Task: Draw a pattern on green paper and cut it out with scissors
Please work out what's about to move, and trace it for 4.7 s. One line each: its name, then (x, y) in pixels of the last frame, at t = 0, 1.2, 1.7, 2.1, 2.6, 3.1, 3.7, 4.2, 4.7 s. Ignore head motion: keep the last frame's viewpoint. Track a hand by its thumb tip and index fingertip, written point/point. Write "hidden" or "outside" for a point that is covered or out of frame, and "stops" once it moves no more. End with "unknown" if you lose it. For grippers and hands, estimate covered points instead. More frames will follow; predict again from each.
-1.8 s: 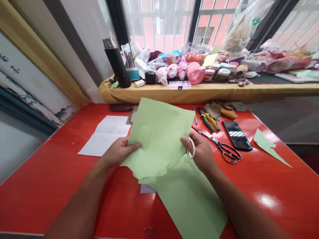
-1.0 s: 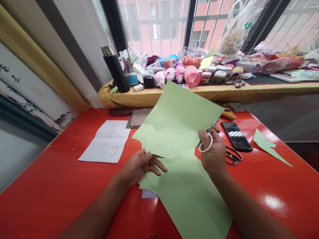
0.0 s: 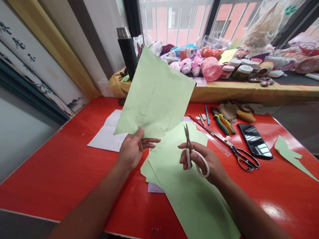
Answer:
green paper with drawn pattern: (156, 98) (171, 98) (175, 97) (179, 97) (179, 98) (180, 96) (179, 98) stops
white-handled scissors: (192, 153) (185, 158) stops
left hand: (145, 125)/(143, 141) (152, 129)/(158, 142) (152, 130)/(157, 141) (153, 131)/(157, 141) (151, 131)/(156, 141) (151, 132)/(157, 141) (150, 132)/(154, 139) stops
right hand: (188, 151)/(179, 149) (182, 160)/(173, 158) (181, 160)/(173, 158) (181, 161)/(173, 158) (180, 160)/(173, 158) (180, 160)/(174, 158) (177, 162)/(174, 161) stops

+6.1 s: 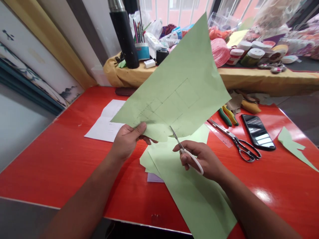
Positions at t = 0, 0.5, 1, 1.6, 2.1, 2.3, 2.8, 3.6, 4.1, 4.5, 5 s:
green paper with drawn pattern: (179, 89) (179, 91) (181, 89) (183, 90) (181, 91) (182, 91) (180, 92) (180, 92) (179, 93) (154, 83) (176, 100)
white-handled scissors: (183, 150) (183, 150) (183, 151) (183, 151) (183, 151) (183, 151) (183, 151) (183, 150) (182, 151) (185, 148) (209, 138)
left hand: (149, 122)/(152, 132) (149, 122)/(150, 133) (148, 122)/(150, 132) (149, 122)/(150, 133) (149, 122)/(150, 133) (150, 122)/(150, 133) (150, 122)/(151, 134) (150, 123)/(151, 134) (150, 122)/(151, 134) (142, 114)/(145, 122) (158, 124)/(157, 137)
right hand: (176, 155)/(175, 153) (176, 157)/(175, 155) (175, 156)/(175, 155) (175, 157)/(175, 155) (175, 157)/(175, 155) (175, 157)/(175, 155) (175, 157)/(175, 155) (175, 157)/(175, 155) (175, 156)/(174, 154) (178, 152)/(175, 150) (206, 124)/(200, 137)

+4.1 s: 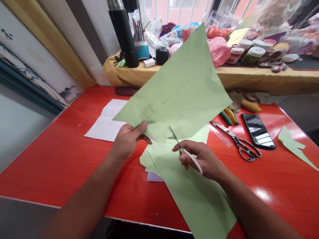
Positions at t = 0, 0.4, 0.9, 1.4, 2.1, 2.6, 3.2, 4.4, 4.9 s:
green paper with drawn pattern: (178, 92) (154, 83) (176, 99) (181, 114) (170, 125) (144, 101) (149, 87) (149, 105) (146, 108)
white-handled scissors: (182, 150) (185, 148) (209, 137) (211, 138) (208, 144) (204, 136) (194, 141) (198, 138) (198, 138)
left hand: (150, 122)/(151, 134) (141, 113)/(145, 121) (158, 124)/(157, 137) (151, 126)/(156, 129) (152, 129)/(154, 131) (142, 114)/(142, 111) (150, 119)/(151, 117) (164, 136)/(159, 130) (162, 136)/(160, 128)
right hand: (175, 155)/(174, 153) (178, 151)/(175, 150) (206, 123)/(200, 136) (201, 127)/(198, 129) (195, 132)/(193, 137) (199, 130)/(192, 133) (192, 137)/(180, 139) (197, 136)/(183, 135) (195, 137)/(184, 137)

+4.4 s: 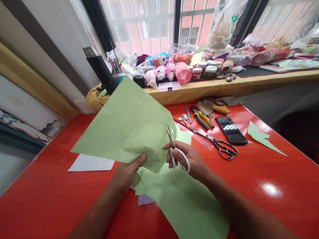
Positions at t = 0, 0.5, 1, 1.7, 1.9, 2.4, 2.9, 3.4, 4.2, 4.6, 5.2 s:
left hand: (146, 154)/(144, 148) (145, 154)/(144, 147) (145, 153)/(142, 148) (143, 152)/(141, 145) (143, 150)/(141, 145) (142, 150)/(140, 147) (141, 150)/(139, 148) (139, 150)/(137, 141) (137, 147)/(137, 143) (136, 148)/(135, 140) (135, 146)/(134, 138)

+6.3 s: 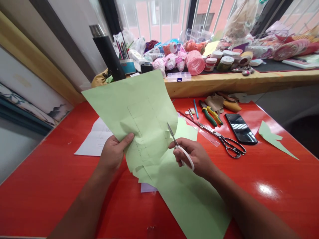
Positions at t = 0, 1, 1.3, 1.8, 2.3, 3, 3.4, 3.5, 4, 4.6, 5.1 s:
green paper with drawn pattern: (141, 118) (135, 112) (136, 113) (135, 115) (137, 112) (136, 113) (134, 111) (134, 111) (136, 116) stops
white-handled scissors: (178, 147) (180, 145) (179, 146) (178, 147) (177, 149) (175, 151) (176, 149) (176, 149) (176, 149) (174, 152) (175, 152)
left hand: (134, 132)/(136, 130) (136, 136)/(136, 130) (134, 135)/(135, 128) (133, 136)/(132, 127) (131, 135)/(132, 129) (128, 130)/(129, 128) (131, 133)/(132, 129) (131, 133)/(132, 130) (131, 133)/(130, 129) (128, 131)/(129, 128) (128, 131)/(128, 129)
right hand: (171, 150)/(170, 150) (173, 146)/(171, 149) (171, 149)/(171, 150) (170, 151)/(170, 151) (169, 153)/(170, 152) (167, 155)/(168, 154) (169, 152)/(175, 158) (169, 152)/(175, 158) (169, 152)/(173, 156) (166, 157)/(168, 155) (166, 157)/(168, 155)

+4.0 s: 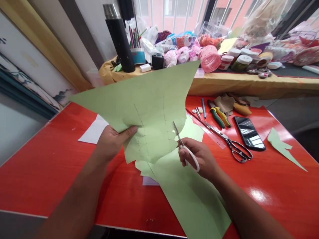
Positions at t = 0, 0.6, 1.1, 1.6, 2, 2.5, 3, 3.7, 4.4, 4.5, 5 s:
white-handled scissors: (183, 147) (181, 150) (181, 149) (181, 150) (180, 151) (179, 152) stops
left hand: (139, 125)/(137, 121) (136, 123)/(135, 120) (136, 123)/(135, 121) (136, 123)/(135, 121) (135, 123)/(134, 122) (134, 123)/(132, 123) (134, 124)/(133, 124) (134, 124)/(133, 124) (132, 124)/(130, 122) stops
right hand: (177, 149)/(179, 153) (173, 153)/(174, 152) (173, 154)/(173, 152) (173, 154)/(173, 152) (172, 156)/(172, 155) (171, 158)/(172, 156) stops

